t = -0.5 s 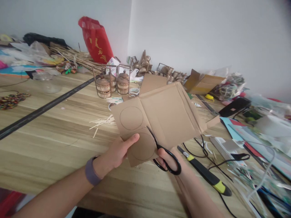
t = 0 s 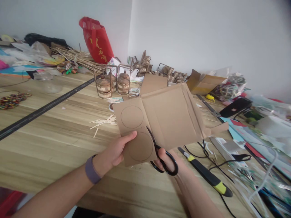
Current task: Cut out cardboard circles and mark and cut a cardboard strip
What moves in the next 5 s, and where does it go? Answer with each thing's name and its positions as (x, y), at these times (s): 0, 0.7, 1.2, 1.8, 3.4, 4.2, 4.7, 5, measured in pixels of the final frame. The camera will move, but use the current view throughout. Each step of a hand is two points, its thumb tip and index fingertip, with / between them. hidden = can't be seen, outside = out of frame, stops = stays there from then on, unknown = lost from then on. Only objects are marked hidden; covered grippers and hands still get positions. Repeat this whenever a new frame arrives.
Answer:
black scissors: (159, 153) (169, 151) (165, 152) (162, 148) (155, 150) (155, 145) (156, 146) (160, 151)
large cardboard sheet: (166, 118) (145, 121) (146, 122) (146, 120) hidden (143, 128) (142, 127) (143, 120)
small cardboard piece with drawn circle: hidden hidden hidden (136, 148) (137, 168) stops
left hand: (139, 131)/(141, 133) (138, 127)/(137, 124) (141, 131)/(139, 126) (141, 135)/(140, 130) unknown
right hand: (160, 149)/(160, 167) (171, 150)/(155, 154) (156, 156)/(160, 157) (149, 150)/(157, 153) (143, 147)/(151, 154) (148, 139)/(151, 148) (147, 141)/(149, 148) (158, 160)/(145, 145)

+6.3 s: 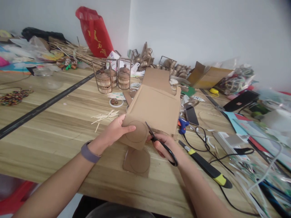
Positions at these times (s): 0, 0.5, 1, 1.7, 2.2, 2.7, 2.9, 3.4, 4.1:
black scissors: (159, 143) (159, 143) (163, 144) (174, 147) (157, 148) (155, 147) (154, 148) stops
large cardboard sheet: (154, 110) (160, 110) (158, 111) (129, 106) (110, 103) (110, 108) (111, 108) (111, 112) (112, 111)
left hand: (139, 127)/(137, 117) (140, 130)/(138, 121) (137, 123)/(135, 127) unknown
right hand: (153, 141)/(147, 144) (152, 144)/(152, 148) (159, 147)/(161, 151) (175, 157)/(161, 149) (154, 152)/(146, 150) (152, 144)/(142, 147) (152, 145)/(145, 151) (153, 146)/(142, 151) (151, 147)/(146, 153)

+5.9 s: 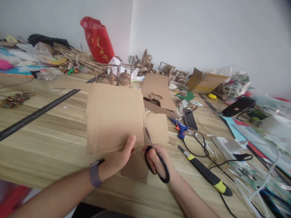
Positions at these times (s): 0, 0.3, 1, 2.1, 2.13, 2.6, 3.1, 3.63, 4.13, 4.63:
large cardboard sheet: hidden (117, 122) hidden hidden hidden hidden hidden (119, 129) (122, 122) (115, 115)
small cardboard piece with drawn circle: hidden (159, 129) hidden hidden hidden hidden hidden (164, 130) (164, 129) (154, 125)
right hand: (150, 148)/(142, 158) (154, 146)/(152, 166) (158, 150)/(151, 162) (145, 155)/(147, 159) (143, 156)/(147, 158) (156, 153)/(147, 160) (152, 152)/(149, 163) (153, 152)/(149, 163) (152, 151)/(150, 162) (159, 146)/(144, 149)

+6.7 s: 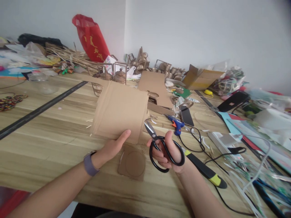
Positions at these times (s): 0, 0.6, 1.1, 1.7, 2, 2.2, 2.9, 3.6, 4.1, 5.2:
black scissors: (161, 147) (162, 147) (164, 144) (168, 133) (173, 130) (171, 131) (175, 129) (179, 129) (181, 130) (167, 133)
large cardboard sheet: (121, 113) (119, 116) (118, 113) (129, 121) (124, 116) (126, 111) (153, 100) stops
small cardboard piece with drawn circle: (148, 124) (148, 124) (148, 124) (153, 145) (158, 140) (158, 141) (160, 132) (162, 129) (165, 126) (148, 131)
left hand: (129, 130)/(128, 136) (133, 135)/(132, 132) (127, 125)/(132, 126) (133, 131)/(137, 134) (133, 128)/(132, 133) (136, 123)/(135, 128) (142, 172)/(141, 147) (134, 162)/(137, 148) (146, 130)/(146, 131) (151, 135)/(150, 130)
right hand: (166, 129)/(147, 147) (165, 127)/(148, 147) (157, 133)/(154, 141) (157, 136)/(161, 129) (162, 132)/(165, 127) (161, 132)/(163, 127) (165, 126)/(168, 124) (170, 125)/(173, 123) (174, 124)/(177, 123) (156, 131)/(159, 125)

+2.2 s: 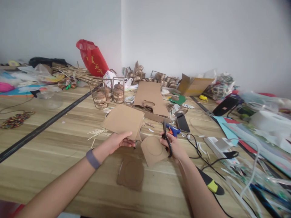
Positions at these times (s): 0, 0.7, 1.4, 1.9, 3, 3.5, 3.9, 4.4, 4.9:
black scissors: (166, 139) (170, 137) (174, 137) (176, 137) (162, 141) (160, 140) (156, 144) (155, 150) (149, 155)
large cardboard sheet: (125, 121) (149, 109) stops
small cardboard piece with drawn circle: (154, 150) (155, 140) (158, 137) (161, 134) (144, 141) (145, 156) (138, 143) (132, 137) (133, 136)
left hand: (134, 133)/(133, 138) (140, 182)/(140, 156) (133, 171)/(136, 157) (144, 138)/(144, 140) (146, 144)/(146, 139) (145, 158)/(145, 152) (142, 143)/(142, 135) (134, 136)/(132, 131) (134, 133)/(135, 133)
right hand: (156, 140)/(159, 135) (160, 135)/(163, 132) (165, 133)/(169, 131) (169, 132)/(172, 131) (151, 140)/(155, 133) (151, 142)/(151, 136) (145, 145)/(149, 136) (151, 145)/(146, 140) (148, 151)/(138, 153)

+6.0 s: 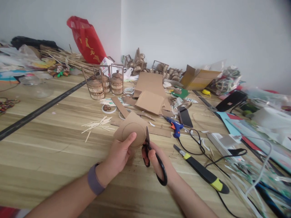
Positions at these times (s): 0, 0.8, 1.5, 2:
right hand: (151, 150)/(137, 151) (148, 151)/(138, 151) (146, 153)/(137, 150) (149, 154)/(144, 159)

